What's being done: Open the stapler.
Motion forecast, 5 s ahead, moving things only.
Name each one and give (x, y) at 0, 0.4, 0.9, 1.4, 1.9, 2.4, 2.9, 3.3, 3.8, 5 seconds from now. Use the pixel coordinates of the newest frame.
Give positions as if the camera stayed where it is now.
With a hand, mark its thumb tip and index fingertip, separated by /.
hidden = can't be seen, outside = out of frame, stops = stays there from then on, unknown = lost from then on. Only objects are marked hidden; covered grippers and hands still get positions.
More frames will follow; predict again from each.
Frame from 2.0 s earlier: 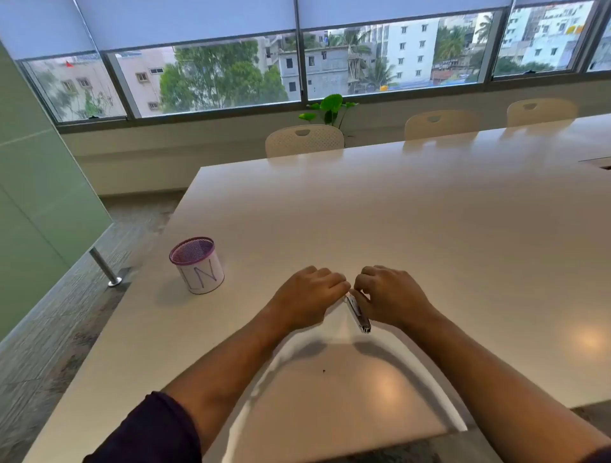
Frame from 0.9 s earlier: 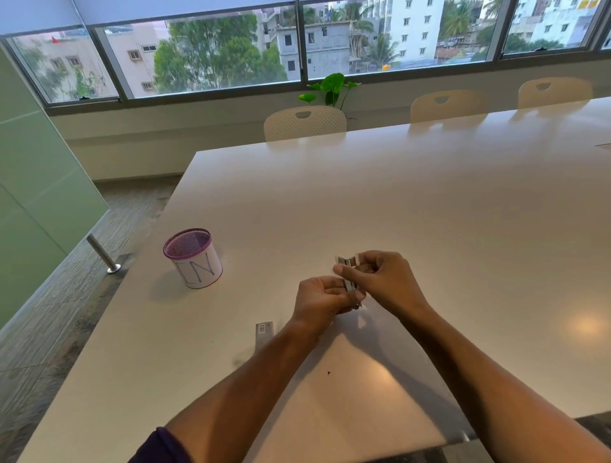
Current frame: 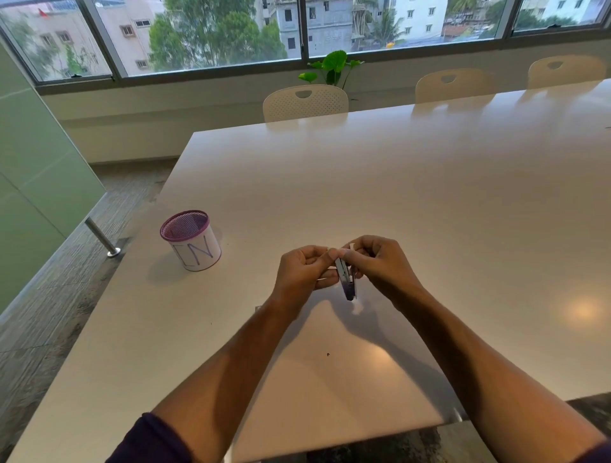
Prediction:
small metal stapler: (346, 277) (341, 276) (336, 242) (336, 256) (333, 255) (330, 263) (333, 276) (341, 289) (331, 275) (338, 282)
left hand: (336, 252)/(336, 256) (332, 253)/(329, 257) (294, 237)/(296, 234) (346, 259)/(363, 240) (348, 257)/(347, 247) (320, 250)/(321, 250) (337, 292)/(335, 267) (332, 308)/(341, 273) (328, 262)/(325, 268) (337, 290)/(339, 289)
right hand: (340, 249)/(345, 260) (337, 253)/(339, 259) (382, 237)/(370, 234) (364, 249)/(352, 247) (363, 246)/(351, 246) (359, 218)/(351, 228) (373, 265)/(365, 262) (368, 294)/(366, 287) (360, 257)/(363, 262) (343, 292)/(335, 291)

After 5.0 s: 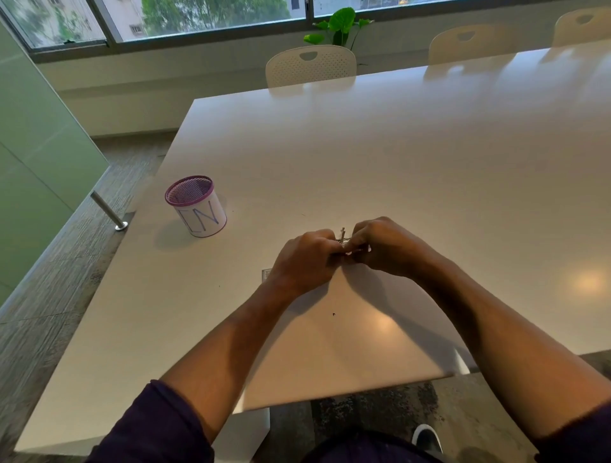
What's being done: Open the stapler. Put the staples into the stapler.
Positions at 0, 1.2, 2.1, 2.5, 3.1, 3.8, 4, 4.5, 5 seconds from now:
small metal stapler: (344, 244) (329, 245) stops
small staple box: (266, 277) (266, 277) (266, 277) (266, 277) (277, 275) (286, 283) stops
left hand: (343, 253)/(345, 253) (223, 171)/(223, 170) (193, 190)/(178, 188) (248, 212)/(237, 216) (283, 281)/(278, 265) (272, 290)/(279, 269) stops
right hand: (348, 256)/(341, 255) (238, 170)/(241, 171) (204, 177)/(192, 173) (238, 192)/(228, 193) (284, 277)/(272, 266) (304, 289)/(302, 275) (309, 290)/(305, 271) (295, 275)/(287, 274) (297, 279)/(293, 278)

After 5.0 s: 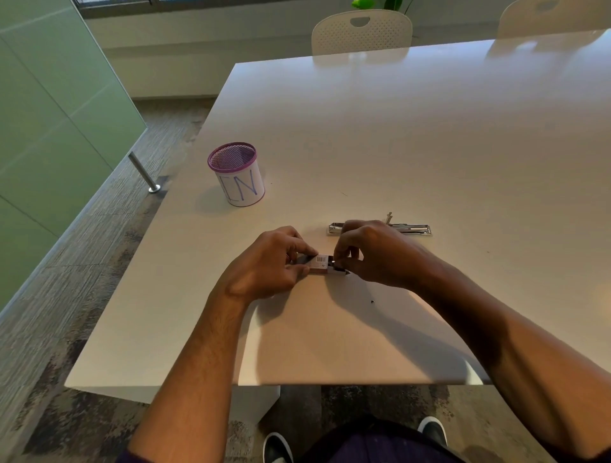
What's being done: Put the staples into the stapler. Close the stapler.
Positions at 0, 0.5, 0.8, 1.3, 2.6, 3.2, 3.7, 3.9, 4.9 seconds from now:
small staple box: (326, 263) (323, 263) (327, 264) (326, 263) (299, 258) hidden hidden hidden hidden
strip of staples: hidden hidden hidden hidden (329, 242) (399, 204) (395, 221) (391, 226) hidden
left hand: (310, 268)/(319, 249) (310, 268)/(319, 251) (312, 268)/(318, 250) (314, 268)/(319, 251) (320, 266)/(296, 248) (371, 238)/(389, 201) (371, 228)/(379, 214) stops
right hand: (337, 260)/(332, 259) (331, 253)/(332, 250) (350, 242)/(337, 238) (348, 266)/(342, 256) (332, 244)/(330, 235) (406, 204)/(402, 200) (405, 222)/(400, 218) (400, 226)/(394, 219) (401, 236)/(393, 230)

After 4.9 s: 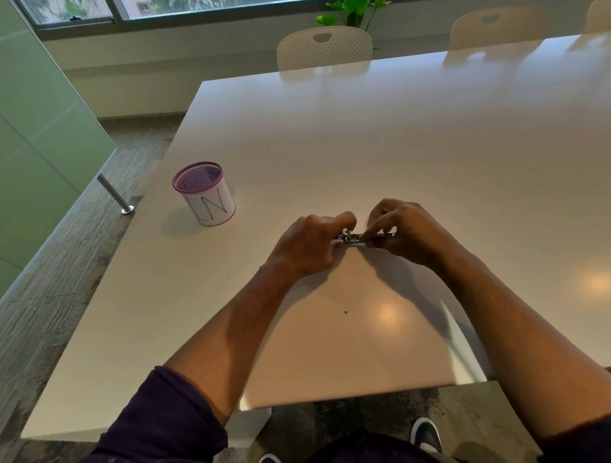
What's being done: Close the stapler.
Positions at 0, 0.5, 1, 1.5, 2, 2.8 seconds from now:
small metal stapler: (348, 239) (353, 239) (356, 236) (347, 226) (360, 242) (371, 251)
left hand: (340, 239)/(347, 224) (344, 243)/(348, 222) (342, 240)/(368, 229) (337, 210)/(322, 204) (363, 235)/(358, 230) (364, 240)/(355, 223)
right hand: (370, 244)/(362, 239) (391, 245)/(390, 225) (386, 240)/(385, 236) (384, 205)/(383, 204) (345, 207)/(357, 220) (347, 216)/(367, 219)

